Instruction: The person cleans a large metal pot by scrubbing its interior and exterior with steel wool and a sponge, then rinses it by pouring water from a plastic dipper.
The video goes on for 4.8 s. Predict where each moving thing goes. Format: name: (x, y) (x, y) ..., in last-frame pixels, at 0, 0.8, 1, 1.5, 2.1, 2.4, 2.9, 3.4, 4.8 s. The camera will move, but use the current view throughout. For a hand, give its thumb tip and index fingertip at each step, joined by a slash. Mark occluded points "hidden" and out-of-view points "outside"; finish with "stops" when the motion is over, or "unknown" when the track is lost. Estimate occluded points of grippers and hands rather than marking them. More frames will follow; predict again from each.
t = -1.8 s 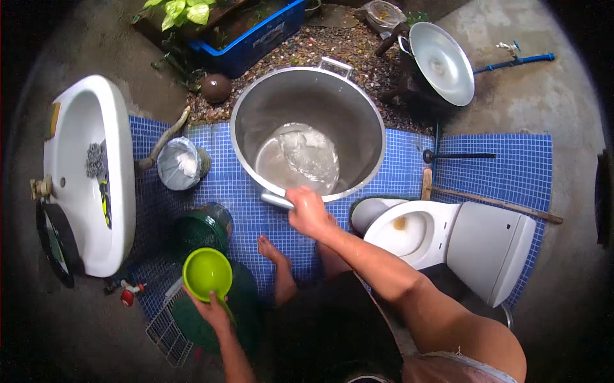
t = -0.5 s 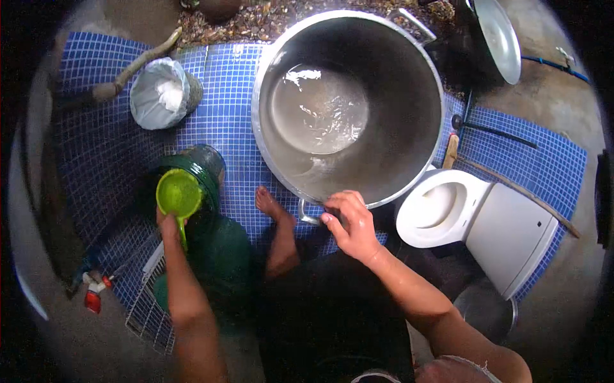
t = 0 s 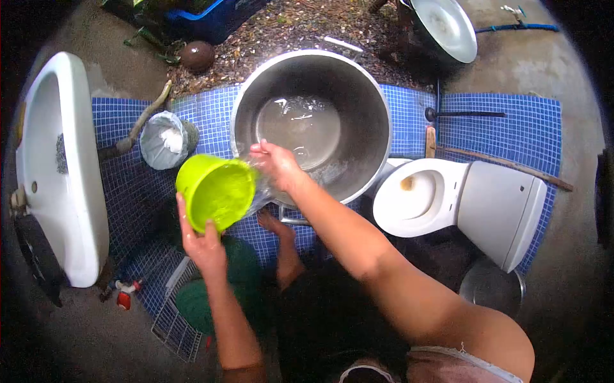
large metal pot: (311, 129) (311, 129) (307, 131) (301, 138) (310, 131) (310, 131) (310, 131) (310, 131) (305, 123)
lime green plastic dipper: (216, 192) (186, 210) (192, 225) (197, 218) (201, 220) (221, 170) (177, 182) (196, 217) (196, 217)
left hand: (210, 220)/(183, 194) (196, 219)/(171, 217) (195, 230)/(173, 224) (197, 215)/(186, 208) (199, 236)/(176, 218) (230, 199)/(217, 172) (203, 201)/(183, 186) (227, 130)/(214, 118) (242, 103)/(236, 94)
right hand: (262, 140)/(254, 146) (316, 164)/(319, 169) (302, 188)/(307, 188) (297, 188)/(302, 189) (278, 157)/(272, 163) (283, 135)/(273, 140) (302, 124)/(293, 127) (292, 157)/(292, 161) (274, 150)/(274, 149)

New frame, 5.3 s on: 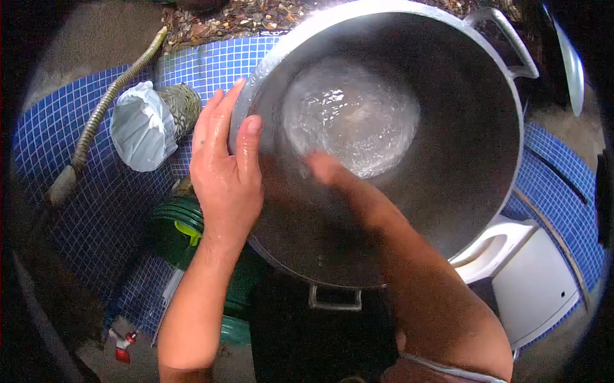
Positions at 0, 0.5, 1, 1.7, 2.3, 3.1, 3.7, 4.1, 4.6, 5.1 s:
large metal pot: (379, 144) (376, 145) (387, 149) (398, 162) (394, 164) (386, 157) (384, 152) (384, 150) (378, 148) (389, 154)
left hand: (253, 115)/(239, 85) (255, 116)/(240, 87) (245, 119)/(231, 86) (249, 126)/(226, 89) (242, 117)/(232, 85) (248, 119)/(235, 89) (247, 120)/(238, 93) (246, 118)/(240, 95) (247, 119)/(236, 100) (249, 118)/(237, 90)
right hand: (321, 153)/(322, 150) (387, 95)/(392, 91) (290, 107)/(283, 105) (437, 179)/(428, 160) (434, 141)/(434, 125) (390, 133)/(394, 126) (388, 111)/(391, 109) (351, 154)/(353, 151) (395, 119)/(399, 118) (303, 83)/(280, 81)

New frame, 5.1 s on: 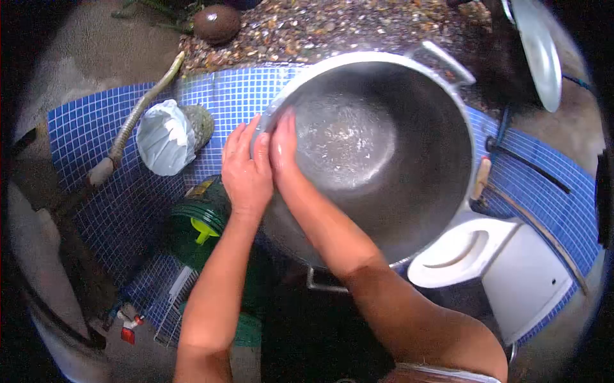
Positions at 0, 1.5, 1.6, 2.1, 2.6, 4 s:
large metal pot: (365, 161) (526, 329) (545, 331) hidden hidden (433, 232)
right hand: (298, 110)/(281, 108) (577, 202)/(574, 185) (567, 216)/(566, 199) (522, 205)/(516, 187) (505, 193)/(493, 203) (495, 180)/(485, 184)

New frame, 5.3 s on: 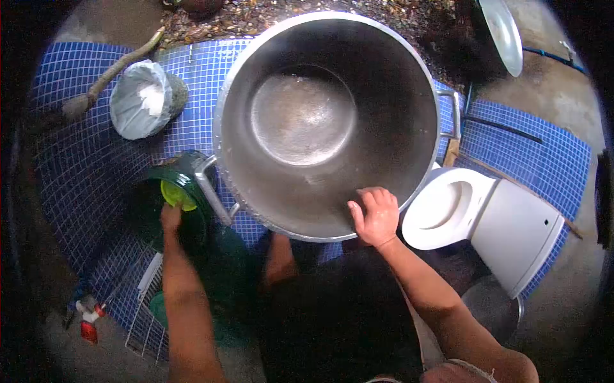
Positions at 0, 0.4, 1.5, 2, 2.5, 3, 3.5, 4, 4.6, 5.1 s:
large metal pot: (326, 126) (334, 125) (342, 127) (326, 128) (324, 126) (336, 127) (344, 128) (340, 127) (328, 126) (332, 128)
lime green plastic dipper: (178, 193) (168, 211) (115, 224) (159, 211) (171, 200) (134, 232) (155, 165) (144, 234) (176, 195) (154, 218)
left hand: (180, 196)/(173, 198) (166, 226)/(165, 222) (160, 281)/(131, 271) (170, 219)/(170, 225) (171, 207)/(179, 215) (158, 269)/(162, 268) (206, 245)/(193, 241) (154, 249)/(152, 253) (189, 192)/(191, 196) (168, 239)/(168, 238)
right hand: (352, 202)/(362, 191) (356, 203)/(367, 202) (364, 204)/(372, 201) (350, 199)/(361, 200) (348, 200)/(358, 199) (358, 203)/(368, 201) (363, 204)/(372, 201) (362, 203)/(371, 201) (352, 201)/(362, 201) (354, 203)/(364, 202)

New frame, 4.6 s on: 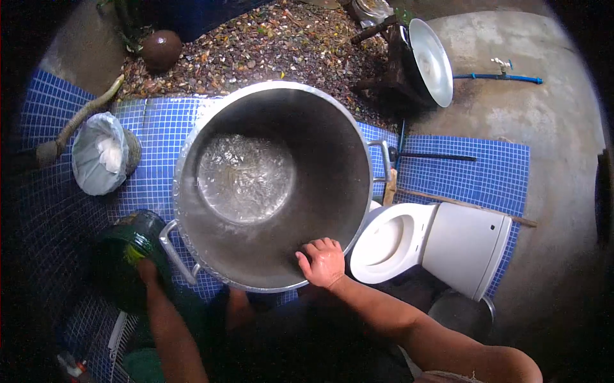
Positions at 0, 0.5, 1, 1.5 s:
lime green plastic dipper: (134, 255) (121, 276) (149, 275) (114, 311)
left hand: (145, 251)/(148, 256) (135, 299)/(134, 298) (187, 319)/(180, 318) (169, 340)/(157, 335)

